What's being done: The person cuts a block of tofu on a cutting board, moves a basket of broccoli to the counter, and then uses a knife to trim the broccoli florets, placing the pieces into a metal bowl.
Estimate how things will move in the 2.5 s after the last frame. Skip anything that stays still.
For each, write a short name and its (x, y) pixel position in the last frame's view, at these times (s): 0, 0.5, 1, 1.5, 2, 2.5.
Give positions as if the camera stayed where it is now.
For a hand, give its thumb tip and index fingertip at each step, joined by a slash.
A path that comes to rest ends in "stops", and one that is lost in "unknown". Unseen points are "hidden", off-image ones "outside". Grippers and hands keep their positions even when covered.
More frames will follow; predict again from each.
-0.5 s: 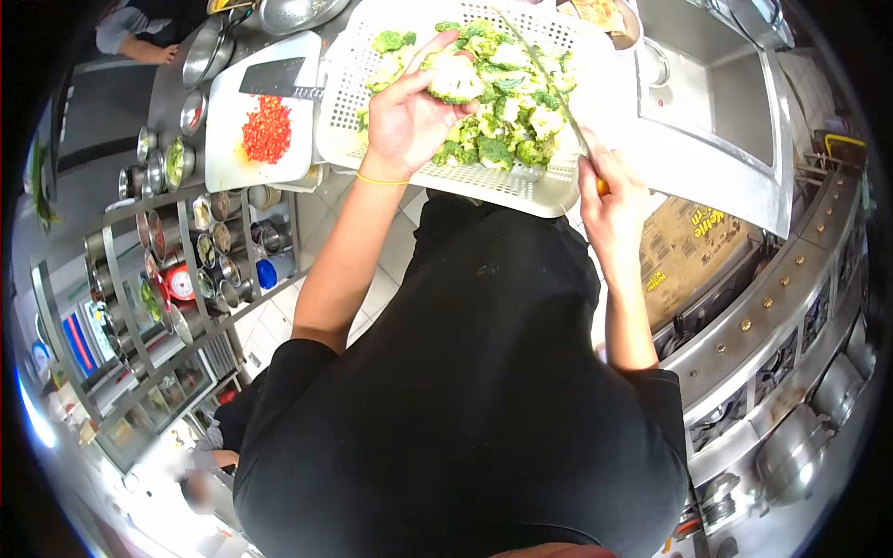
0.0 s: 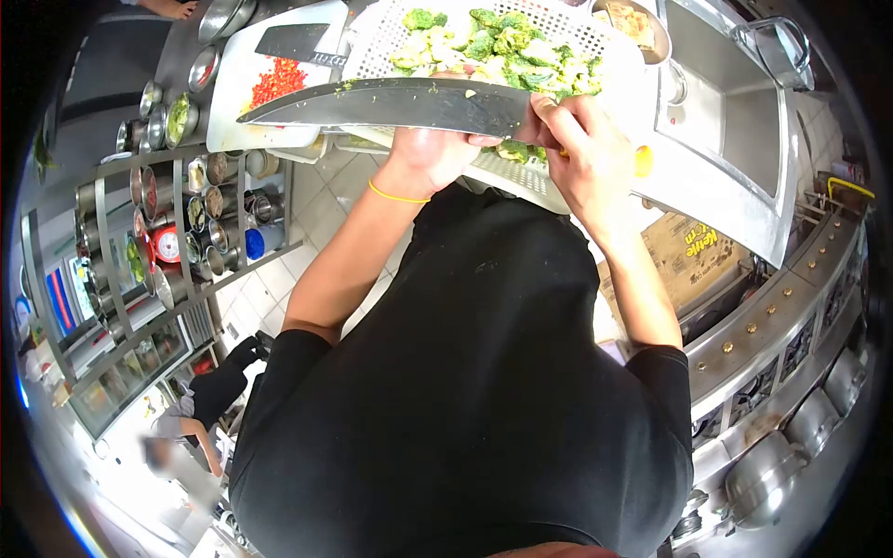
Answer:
long knife with orange handle: (453, 107) (513, 92) (466, 73) (258, 168) (198, 200) (198, 200)
green broccoli floret: (476, 82) (454, 106) (250, 162) (170, 273) (197, 232) (249, 222)
left hand: (443, 71)/(466, 66) (424, 81)/(440, 70) (250, 167)/(248, 142) (172, 275)/(167, 273) (195, 242)/(191, 233) (148, 277)/(151, 270)
right hand: (543, 124)/(534, 101) (583, 137)/(574, 117) (527, 95)/(536, 74) (299, 110)/(299, 84) (190, 220)/(199, 211) (239, 207)/(247, 209)

